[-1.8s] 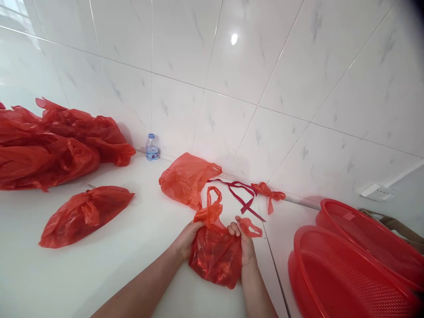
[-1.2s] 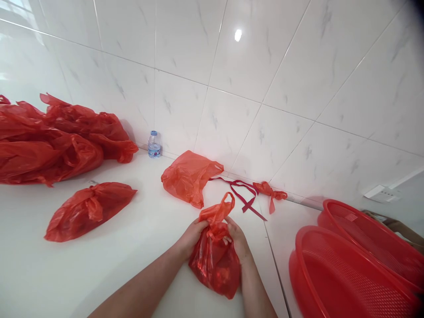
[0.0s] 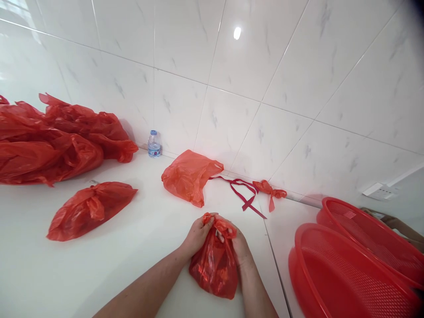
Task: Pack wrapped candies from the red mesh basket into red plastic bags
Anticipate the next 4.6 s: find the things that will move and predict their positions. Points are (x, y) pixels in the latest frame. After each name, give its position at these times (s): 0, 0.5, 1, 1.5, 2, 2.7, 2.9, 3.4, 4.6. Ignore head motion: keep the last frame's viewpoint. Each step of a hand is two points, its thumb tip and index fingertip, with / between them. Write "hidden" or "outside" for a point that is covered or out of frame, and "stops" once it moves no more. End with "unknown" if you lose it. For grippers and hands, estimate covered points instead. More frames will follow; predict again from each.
filled red plastic bag: (215, 265) (215, 267) (213, 264) (212, 261) (213, 264) (216, 253) (216, 246) (219, 233) (217, 235)
left hand: (215, 217)/(222, 216) (220, 231)/(222, 225) (217, 224)/(216, 222) (217, 224)/(220, 226) (218, 224)/(222, 227) (207, 217)/(206, 219) (202, 214)/(202, 216) (192, 207)/(191, 211) (202, 211)/(204, 208)
right hand: (231, 221)/(217, 220) (213, 233)/(217, 215) (218, 236)/(218, 217) (219, 227)/(222, 228) (222, 228)/(220, 223) (241, 223)/(243, 218) (246, 222)/(250, 218) (254, 222)/(260, 222) (248, 218)/(246, 219)

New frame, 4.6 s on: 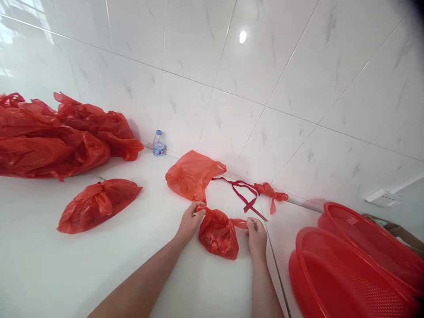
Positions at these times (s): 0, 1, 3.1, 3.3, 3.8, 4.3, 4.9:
filled red plastic bag: (218, 234) (172, 210) (107, 215) stops
translucent red outer plastic bag: (193, 175) (193, 175) (221, 208) (212, 205) (203, 187) (203, 183) (203, 183)
red plastic bag with loop handles: hidden hidden hidden (230, 227) (241, 222) (226, 219) (220, 219)
left hand: (204, 210)/(206, 207) (164, 207)/(166, 201) (221, 259)/(223, 221) (206, 227)/(208, 208) (200, 196)/(197, 187) (212, 214)/(211, 200) (202, 210)/(201, 207)
right hand: (249, 219)/(247, 220) (231, 219)/(227, 221) unknown

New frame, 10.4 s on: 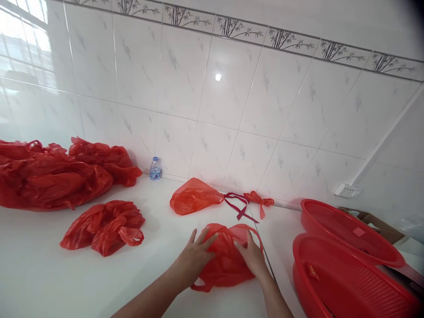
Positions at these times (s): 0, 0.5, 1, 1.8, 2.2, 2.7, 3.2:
red plastic bag with loop handles: (225, 256) (225, 251) (226, 257) (223, 247) (223, 248) (224, 243) (231, 252)
left hand: (197, 269)/(212, 259) (210, 259)/(216, 261) unknown

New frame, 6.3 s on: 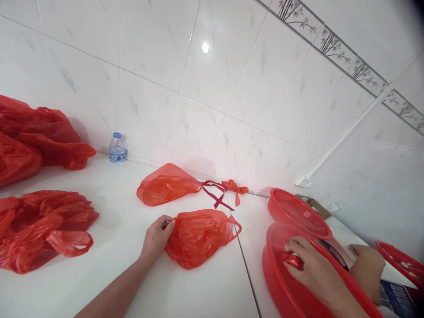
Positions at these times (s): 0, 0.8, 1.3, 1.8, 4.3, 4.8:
handful of red and gold wrapped candies: (293, 261) (200, 225) stops
dark red wrapped candies: hidden hidden hidden (286, 268) (201, 240) (201, 240)
right hand: (288, 259)/(286, 255) (236, 238)/(233, 231) unknown

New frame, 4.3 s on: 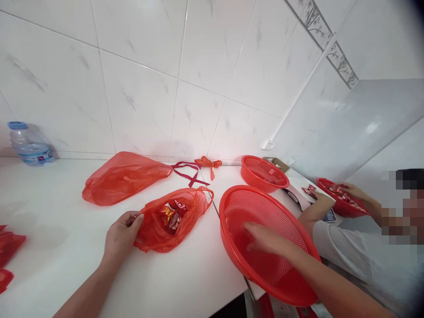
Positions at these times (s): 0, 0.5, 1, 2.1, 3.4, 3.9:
large red mesh basket: (269, 244) (269, 244) (269, 244) (269, 244) (273, 228) (281, 226)
red and gold wrapped candy: hidden hidden (250, 227) (161, 224) stops

